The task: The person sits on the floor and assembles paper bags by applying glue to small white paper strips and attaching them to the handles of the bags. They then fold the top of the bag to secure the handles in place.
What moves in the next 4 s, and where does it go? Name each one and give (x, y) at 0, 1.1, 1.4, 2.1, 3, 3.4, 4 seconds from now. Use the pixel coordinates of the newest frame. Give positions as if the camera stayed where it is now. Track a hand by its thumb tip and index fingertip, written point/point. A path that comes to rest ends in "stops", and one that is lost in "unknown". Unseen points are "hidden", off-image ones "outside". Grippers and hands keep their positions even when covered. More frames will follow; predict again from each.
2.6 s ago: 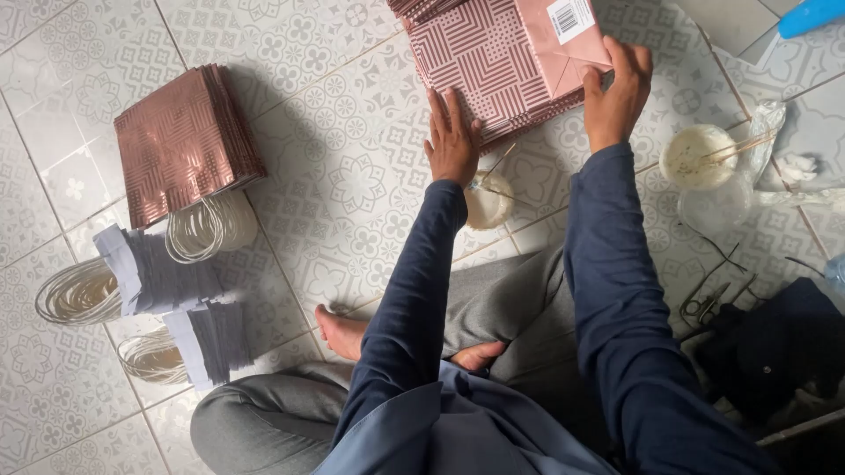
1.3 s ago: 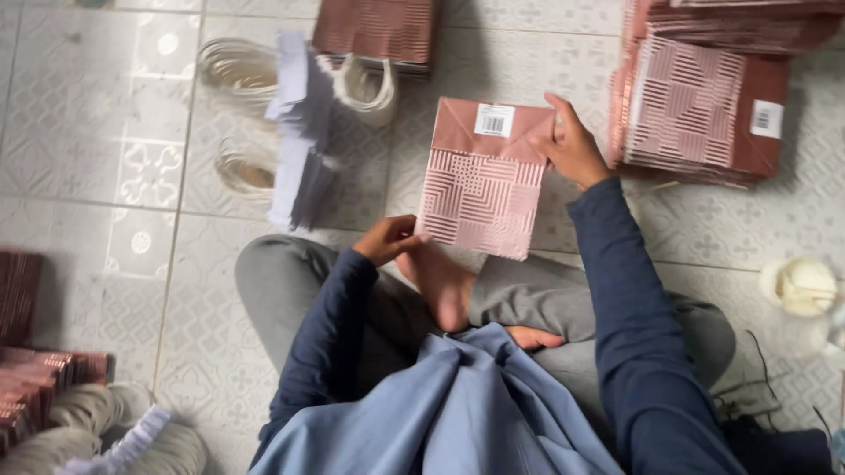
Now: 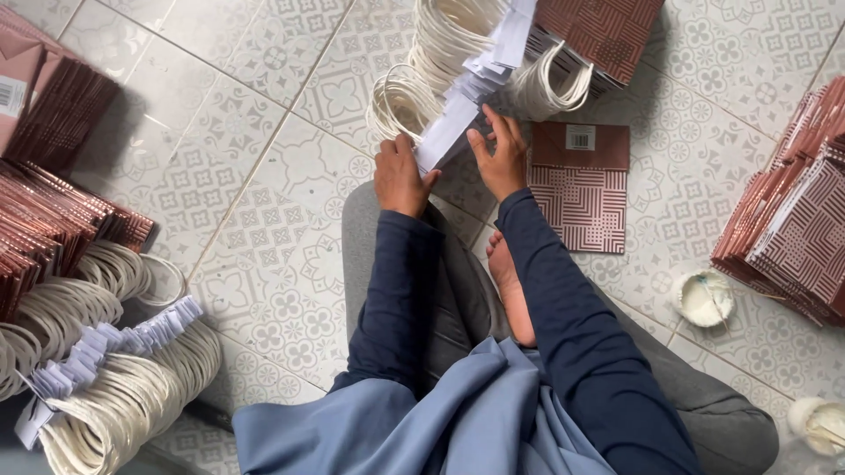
white cord handle with paper strip: (444, 132) (559, 164) (628, 267) (633, 269) (639, 302) (638, 308) (632, 294)
white cord handle with paper strip: (446, 136) (564, 170) (639, 268) (640, 275) (644, 321) stops
left hand: (438, 177)/(410, 147) (528, 206)/(517, 176) (590, 242)/(570, 223) (585, 252)/(577, 251) (621, 287)/(624, 295) (623, 293)/(622, 292) (626, 271)/(639, 279)
right hand: (472, 131)/(485, 105) (568, 175)/(574, 167) (641, 268)/(643, 267) (651, 272)/(649, 274) (722, 331)/(732, 325) (756, 331)/(764, 321) (737, 313)/(741, 303)

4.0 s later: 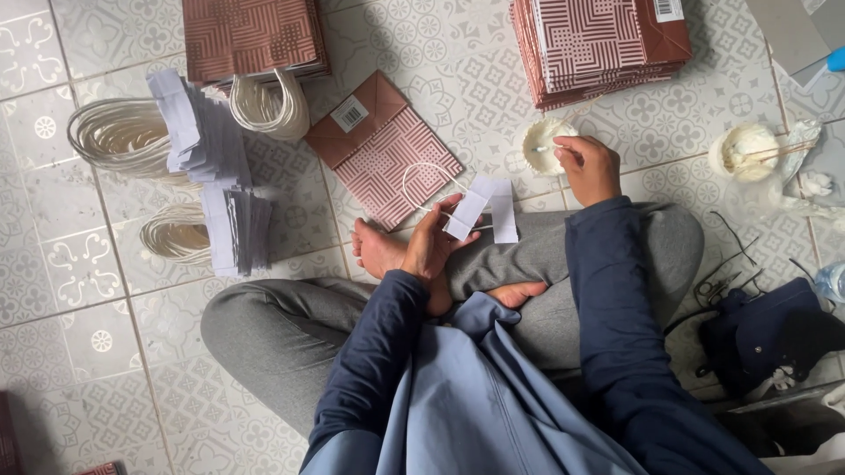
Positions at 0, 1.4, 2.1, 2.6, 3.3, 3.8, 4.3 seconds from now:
white cord handle with paper strip: (463, 212) (456, 199) (454, 197) stops
thin glue brush with blue tip: (557, 148) (494, 170) (492, 166) (471, 214) (475, 202) (468, 213) (473, 195)
right hand: (558, 150)/(554, 140) (502, 169)/(497, 166) (498, 166)/(491, 164) (471, 205)/(467, 204) (473, 195)/(468, 194) (468, 206)/(463, 206) (480, 195)/(475, 198)

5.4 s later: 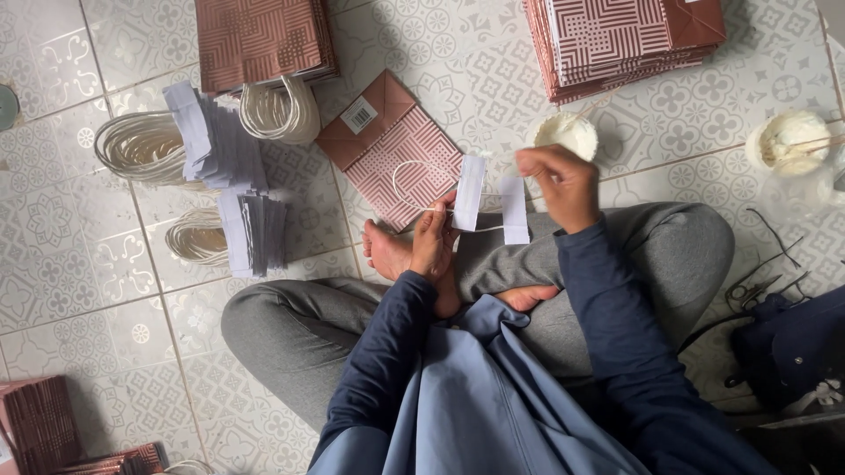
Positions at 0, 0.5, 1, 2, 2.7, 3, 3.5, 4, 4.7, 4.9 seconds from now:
white cord handle with paper strip: (463, 191) (493, 148) (507, 115) stops
white cord handle with paper strip: (511, 211) (511, 211) (511, 211) (502, 187) (415, 178) (418, 182) (443, 181) stops
thin glue brush with blue tip: (508, 157) (587, 112) (578, 140) (580, 137) (577, 132) (573, 130) (453, 185) (425, 212) (434, 209) (412, 221)
left hand: (441, 203)/(455, 192) (472, 132)/(474, 139) (500, 128)/(486, 124) (496, 215)/(489, 211) (413, 197)/(429, 204) (417, 199)/(437, 192) (443, 203)/(455, 186) (447, 201)/(459, 186) (444, 204)/(456, 207) (445, 203)/(455, 211)
right hand: (522, 157)/(517, 154) (608, 115)/(606, 108) (585, 132)/(581, 127) (590, 132)/(587, 126) (608, 125)/(602, 120) (614, 126)/(608, 121) (475, 187)/(472, 181) (440, 222)/(430, 221) (451, 219)/(439, 217) (433, 229)/(423, 228)

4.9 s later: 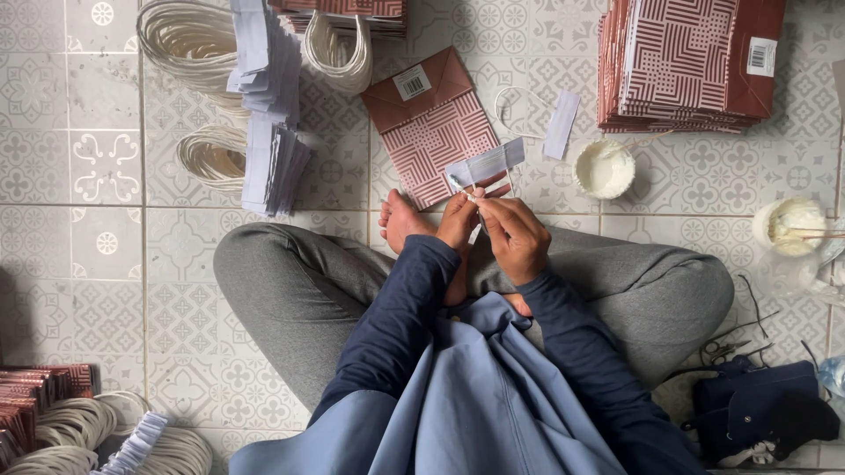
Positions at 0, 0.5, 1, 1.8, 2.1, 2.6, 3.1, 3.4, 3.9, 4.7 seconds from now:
white cord handle with paper strip: (486, 168) (484, 166) (484, 165) (480, 165) (481, 165) (474, 163) (475, 164) (465, 159) stops
thin glue brush with blue tip: (466, 191) (518, 172) (465, 184) (494, 174) (530, 160) (528, 159) (527, 159) (515, 157) (518, 156) (523, 156)
left hand: (480, 189)/(487, 199) (480, 185)/(496, 180) (476, 188)/(482, 197) (477, 182)/(495, 177) (474, 182)/(483, 202) (470, 181)/(482, 193) (469, 180)/(476, 202) stops
right hand: (484, 205)/(476, 201) (531, 183)/(526, 178) (481, 198)/(474, 194) (508, 191)/(502, 185) (565, 167)/(560, 161) (558, 169)/(556, 161) (553, 168)/(556, 163) (540, 176)/(539, 165) (544, 178)/(537, 170) (542, 182)/(549, 173)

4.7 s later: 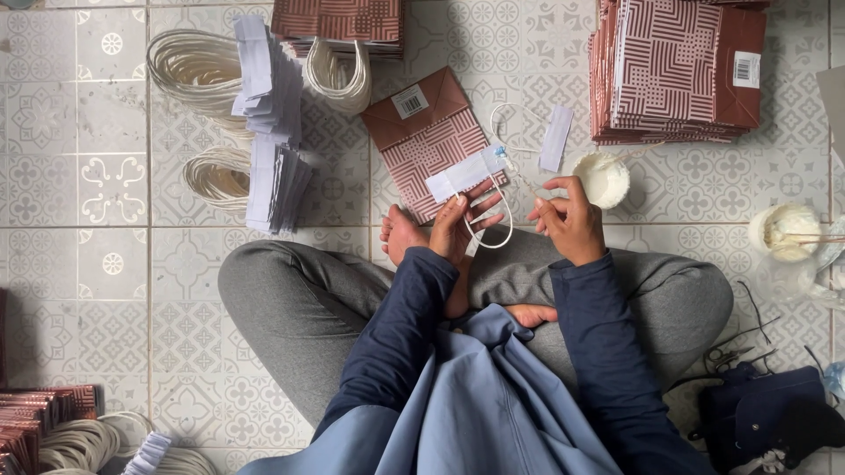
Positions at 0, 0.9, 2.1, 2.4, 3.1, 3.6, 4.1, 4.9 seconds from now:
white cord handle with paper strip: (467, 178) (476, 179) (498, 185) (512, 197) (532, 199) (463, 226) (476, 200) (473, 212)
thin glue brush with blue tip: (519, 174) (557, 148) (617, 188) stops
left hand: (462, 196)/(469, 217) (469, 197)/(478, 211) (494, 210)/(513, 205) (500, 211)/(498, 222) (449, 213)/(446, 180) (443, 194)/(442, 188) (438, 189)/(441, 183) (449, 193)/(446, 187)
right hand: (538, 199)/(545, 190) (571, 180)/(578, 173) (533, 212)/(522, 212) (490, 232)/(502, 218) (535, 216)/(539, 202) (499, 234)/(493, 225) (507, 209)/(503, 194) (496, 209)/(490, 200)

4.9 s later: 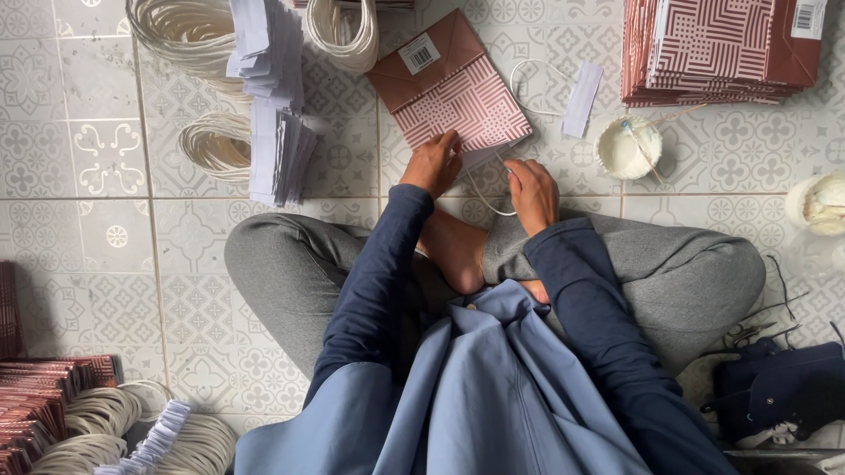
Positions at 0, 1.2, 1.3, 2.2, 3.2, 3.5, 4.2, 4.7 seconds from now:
white cord handle with paper strip: (486, 177) (490, 181) (490, 181) (493, 183) (503, 188) stops
left hand: (460, 156)/(457, 150) (463, 162)/(465, 159) (465, 164)/(466, 159) (469, 166)/(469, 154) (507, 161)/(525, 131) (509, 164)/(526, 130) (508, 168)/(524, 130) (514, 171)/(527, 133)
right hand: (510, 174)/(505, 164) (513, 175)/(507, 167) (511, 175)/(506, 167) (515, 175)/(510, 168) (517, 168)/(518, 162) (524, 154)/(527, 137) (529, 133)/(534, 126) (531, 127)/(537, 126)

